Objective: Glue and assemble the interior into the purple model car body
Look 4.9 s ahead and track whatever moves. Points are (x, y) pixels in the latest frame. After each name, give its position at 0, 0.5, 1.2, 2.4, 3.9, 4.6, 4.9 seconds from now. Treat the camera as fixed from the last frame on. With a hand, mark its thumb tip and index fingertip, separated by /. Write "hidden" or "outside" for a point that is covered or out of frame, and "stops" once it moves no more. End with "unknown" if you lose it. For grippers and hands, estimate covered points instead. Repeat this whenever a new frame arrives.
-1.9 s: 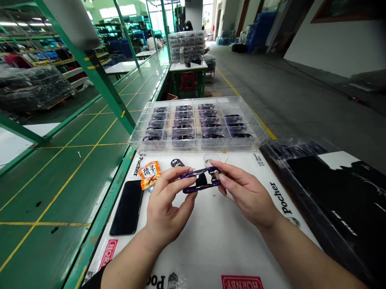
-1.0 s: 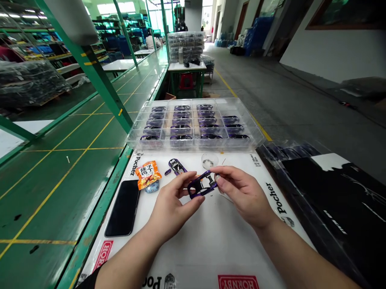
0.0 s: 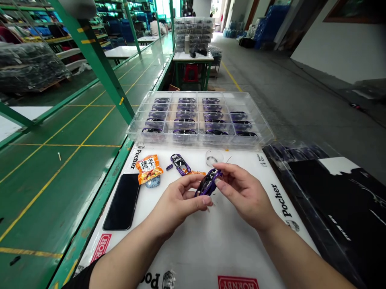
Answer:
purple model car body: (208, 184) (210, 185) (202, 179) (203, 181) (201, 185) (200, 181) (202, 180)
left hand: (214, 199)/(208, 179) (211, 200)/(216, 185) (213, 198)/(200, 170) (207, 195)/(200, 169) (208, 197)/(204, 175) (198, 190)/(194, 167) (201, 193)/(194, 166)
right hand: (216, 182)/(212, 167) (215, 184)/(213, 163) (214, 181)/(211, 171) (208, 190)/(209, 190) (211, 182)/(208, 172) (219, 180)/(215, 175) (223, 179)/(220, 175)

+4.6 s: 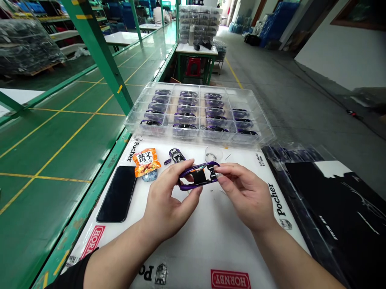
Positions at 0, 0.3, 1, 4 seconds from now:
left hand: (196, 186)/(194, 162) (199, 188)/(194, 161) (201, 186)/(195, 165) (220, 189)/(215, 189)
right hand: (219, 176)/(215, 171) (222, 175)/(220, 171) (226, 173)/(228, 162) (201, 89)/(207, 86)

